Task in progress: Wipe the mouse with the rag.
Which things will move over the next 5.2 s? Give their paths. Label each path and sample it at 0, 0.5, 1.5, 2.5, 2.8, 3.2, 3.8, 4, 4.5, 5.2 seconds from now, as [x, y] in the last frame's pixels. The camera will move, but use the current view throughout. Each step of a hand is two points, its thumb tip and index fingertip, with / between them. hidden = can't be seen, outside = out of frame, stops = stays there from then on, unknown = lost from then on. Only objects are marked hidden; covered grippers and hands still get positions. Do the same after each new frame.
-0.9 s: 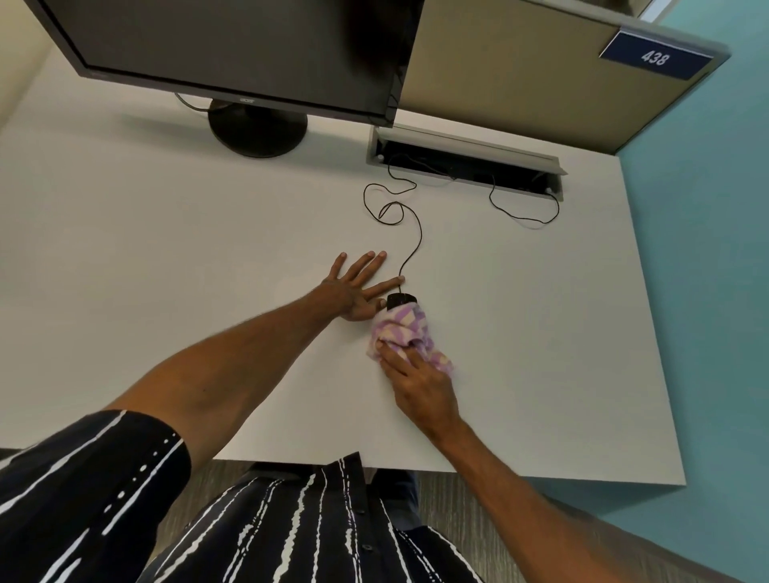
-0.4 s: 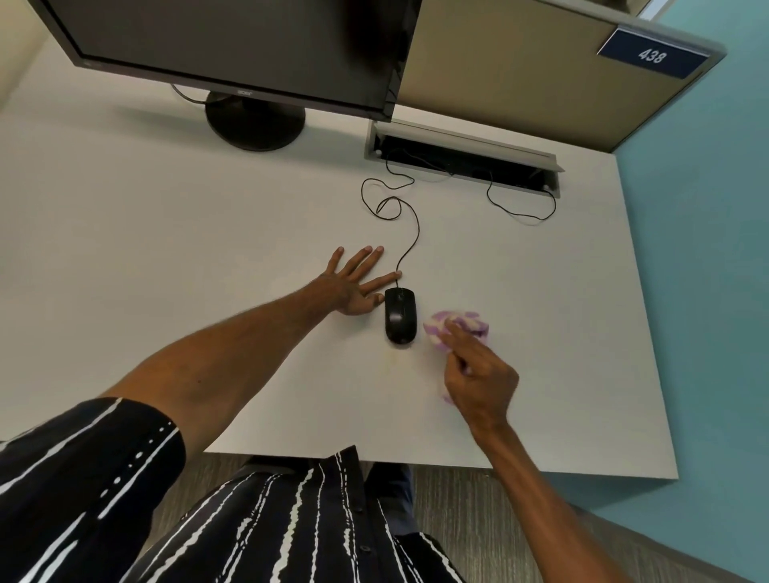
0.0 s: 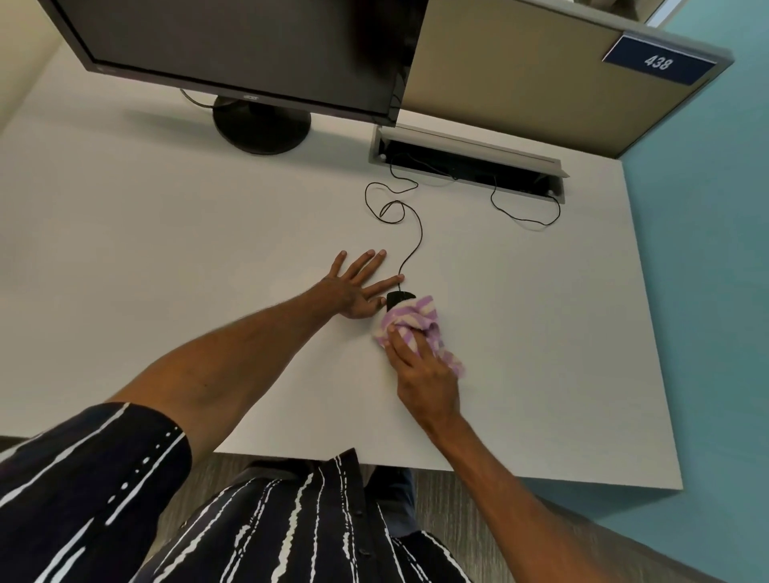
purple and white striped rag: [415, 326] [442, 355] [430, 345] [437, 344] [433, 288] [413, 311] [416, 344] [450, 294] [428, 323] [427, 355]
right hand: [411, 366]/[393, 340] [433, 379]/[423, 358] [436, 358]/[419, 338] [446, 371]/[423, 356] [427, 318]/[413, 296] [410, 345]/[394, 324] [421, 382]/[403, 360] [453, 314]/[440, 292] [420, 363]/[408, 326] [423, 388]/[418, 355]

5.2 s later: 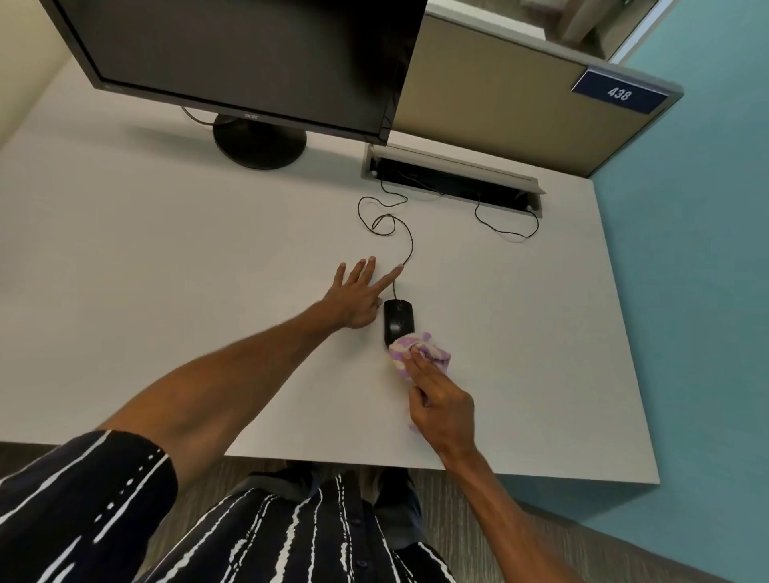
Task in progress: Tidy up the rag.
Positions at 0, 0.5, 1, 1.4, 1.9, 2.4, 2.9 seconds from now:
purple and white striped rag: [419, 355] [460, 331] [490, 311] [519, 277] [534, 291] [516, 299] [516, 294]
left hand: [380, 297]/[396, 265] [466, 317]/[457, 301] [484, 292]/[490, 278] [494, 275]/[529, 249] [529, 274]/[532, 254] [501, 283]/[501, 261] [503, 309]/[497, 277]
right hand: [415, 386]/[410, 355] [441, 358]/[460, 317] [532, 304]/[535, 297] [547, 269]/[553, 253] [559, 281]/[568, 272] [540, 286]/[539, 256] [519, 308]/[527, 280]

